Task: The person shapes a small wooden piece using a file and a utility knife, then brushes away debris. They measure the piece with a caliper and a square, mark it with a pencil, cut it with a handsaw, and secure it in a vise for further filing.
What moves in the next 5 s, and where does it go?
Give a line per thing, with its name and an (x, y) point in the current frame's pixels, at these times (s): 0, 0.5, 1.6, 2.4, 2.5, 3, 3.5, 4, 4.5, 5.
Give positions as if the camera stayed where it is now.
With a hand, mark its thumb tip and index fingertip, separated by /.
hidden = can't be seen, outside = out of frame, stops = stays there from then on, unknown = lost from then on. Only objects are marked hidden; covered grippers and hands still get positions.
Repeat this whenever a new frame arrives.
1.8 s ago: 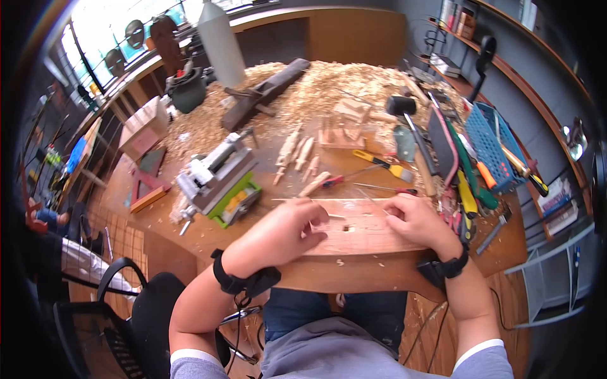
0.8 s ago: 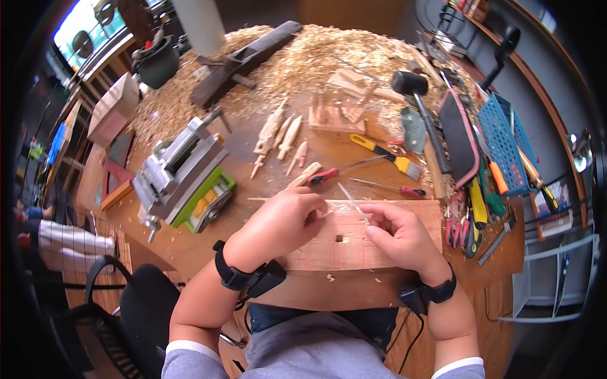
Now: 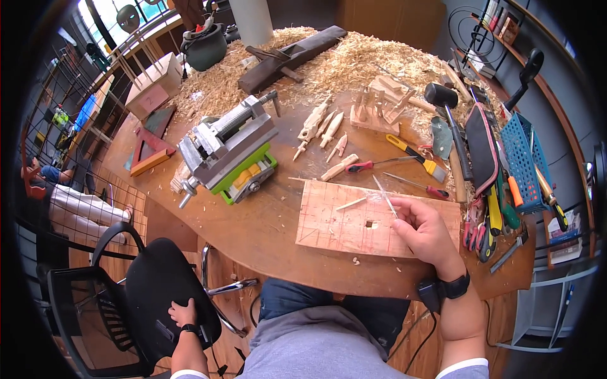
red-handled needle file: (395, 214) (394, 213) (393, 207) (390, 211) (389, 212) (380, 211) (375, 209) (371, 204) stops
small thin wooden stick: (351, 204) (351, 204) (351, 204) (351, 193) (352, 193) (351, 194) (355, 192) stops
left hand: (192, 303)/(170, 302) (216, 302)/(183, 291) (258, 309)/(264, 305) (349, 201)/(352, 192) (348, 199)/(351, 192) (346, 201)/(352, 192) (351, 195)/(352, 192) stops
right hand: (394, 224)/(390, 202) (394, 225)/(389, 202) (397, 224)/(393, 200) (398, 224)/(389, 205) (396, 223)/(387, 203) (390, 222)/(380, 205) (385, 222)/(375, 202) (382, 222)/(372, 204) stops

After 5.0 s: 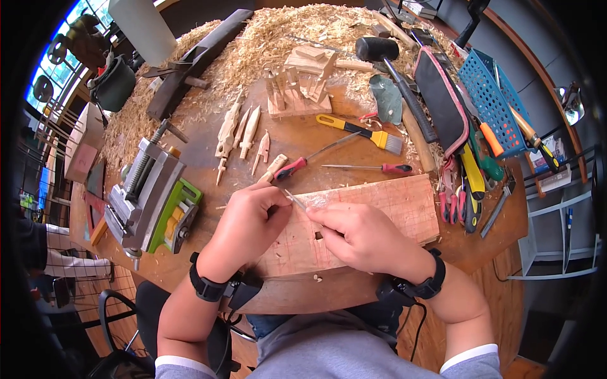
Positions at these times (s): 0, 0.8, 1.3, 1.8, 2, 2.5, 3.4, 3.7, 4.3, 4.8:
red-handled needle file: (311, 215) (317, 215) (336, 228) stops
small thin wooden stick: (289, 199) (290, 199) (285, 204) (286, 202) (284, 202) (278, 187) (280, 182) (280, 183) (279, 186) hidden
yellow utility knife: (472, 171) (472, 171) (472, 171) (471, 157) (496, 148) (340, 195) (339, 180) (311, 207) (350, 179) (327, 205)
right hand: (330, 233)/(313, 215) (326, 228)/(312, 212) (416, 189)/(418, 176) (467, 169)/(474, 145) (491, 165)/(501, 139) (337, 219)/(333, 163) (340, 213)/(330, 174) (323, 233)/(314, 181) (360, 185)/(336, 185) (329, 226)/(326, 192)

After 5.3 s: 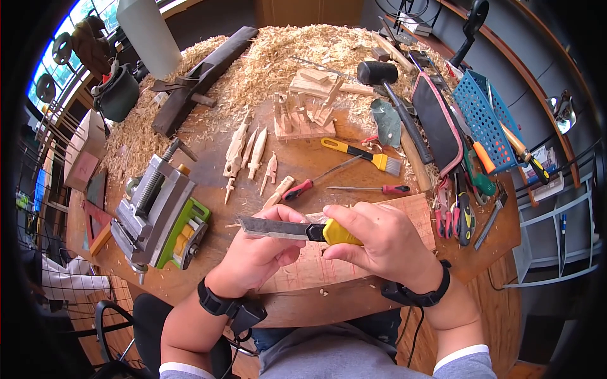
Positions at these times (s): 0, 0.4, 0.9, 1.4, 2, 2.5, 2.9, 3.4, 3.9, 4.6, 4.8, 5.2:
yellow utility knife: (329, 232) (329, 232) (335, 231) (328, 228) (326, 229) (325, 229) (323, 233) (344, 214) (323, 232) (322, 227) (370, 178) (325, 234)
left hand: (296, 234)/(298, 219) (295, 234)/(295, 224) (288, 215)/(296, 214) (285, 220)/(293, 213) (288, 225)/(293, 216) (289, 225)/(289, 216) (287, 230)/(285, 220) (278, 222)/(281, 220) (283, 223)/(287, 214) (281, 219)/(286, 213) (275, 222)/(283, 226) (285, 222)/(294, 215)
right hand: (328, 259)/(332, 210) (328, 255)/(332, 210) (332, 254)/(335, 213) (323, 249)/(329, 208) (322, 252)/(327, 207) (320, 251)/(326, 206) (318, 254)/(323, 212) (337, 238)/(341, 201) (319, 254)/(324, 210) (317, 246)/(325, 209) (351, 198)/(358, 181) (321, 255)/(326, 211)

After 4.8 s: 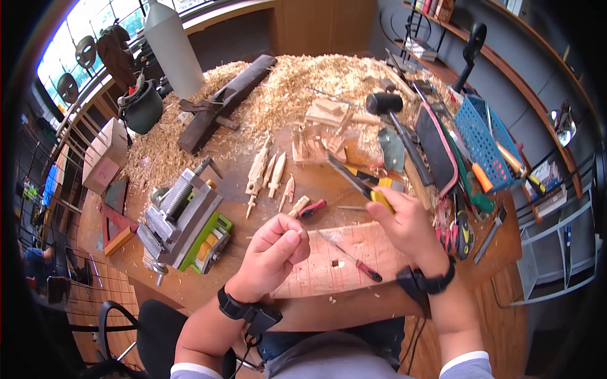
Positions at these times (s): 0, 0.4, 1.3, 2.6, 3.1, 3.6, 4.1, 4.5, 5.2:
yellow utility knife: (374, 195) (337, 239) (339, 232) (334, 238) (372, 203) (337, 240) (336, 241) (334, 244) (333, 246)
left hand: (296, 231)/(301, 235) (303, 232)/(310, 227) (298, 231)/(305, 234) (302, 235)/(302, 226) (295, 232)/(299, 231) (303, 234)/(307, 227) (305, 238)/(304, 228) stops
right hand: (359, 213)/(365, 200) (332, 260)/(337, 223) (336, 242)/(342, 214) (330, 258)/(335, 222) (354, 221)/(360, 205) (333, 261)/(337, 227) (332, 260)/(334, 225) (331, 263)/(332, 229) (330, 265)/(330, 231)

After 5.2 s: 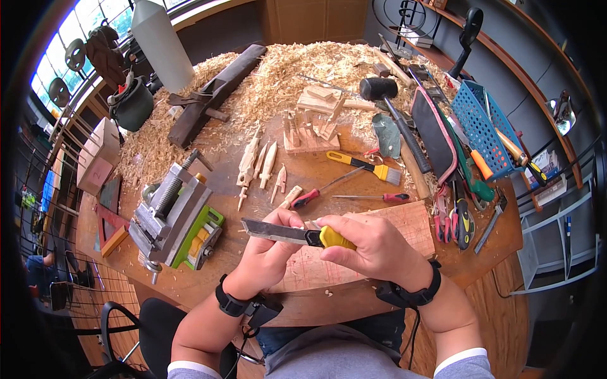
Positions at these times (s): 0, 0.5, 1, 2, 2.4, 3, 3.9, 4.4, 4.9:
small thin wooden stick: hidden (306, 250) hidden hidden hidden hidden (293, 234) (296, 235) (298, 237)
yellow utility knife: (325, 238) (343, 215) (328, 242) (328, 242) (330, 233) (328, 237) (337, 210) (326, 238) (326, 236)
left hand: (298, 235)/(297, 228) (300, 246)/(302, 245) (295, 232)/(301, 232) (303, 243)/(301, 232) (300, 243)/(302, 240) (293, 232)/(300, 226) (289, 234)/(293, 231) (293, 226)/(297, 222) (295, 233)/(294, 224)
right hand: (322, 258)/(322, 222) (336, 238)/(338, 206) (324, 263)/(323, 225) (324, 262)/(323, 224) (327, 255)/(329, 220) (324, 258)/(324, 220) (329, 227)/(339, 202) (323, 259)/(323, 222) (323, 256)/(325, 221)

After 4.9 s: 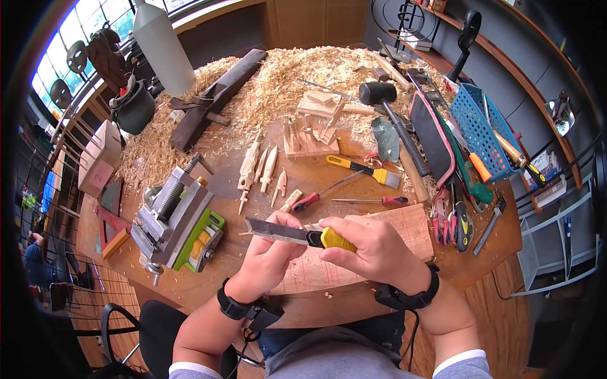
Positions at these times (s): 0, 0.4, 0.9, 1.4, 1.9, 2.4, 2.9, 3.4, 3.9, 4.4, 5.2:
small thin wooden stick: (298, 239) (301, 240) hidden hidden hidden hidden (294, 240) hidden hidden hidden (285, 241)
yellow utility knife: (325, 239) (346, 216) (328, 242) (329, 235) (327, 241) (327, 239) (346, 208) (327, 236) (325, 238) (326, 238) (344, 213)
right hand: (322, 258)/(324, 224) (336, 238)/(339, 209) (324, 262)/(323, 225) (327, 251)/(329, 219) (325, 259)/(323, 226) (324, 258)/(323, 225) (335, 232)/(340, 208) (324, 256)/(324, 221) (323, 257)/(324, 221) (323, 257)/(324, 222) (339, 236)/(341, 210)

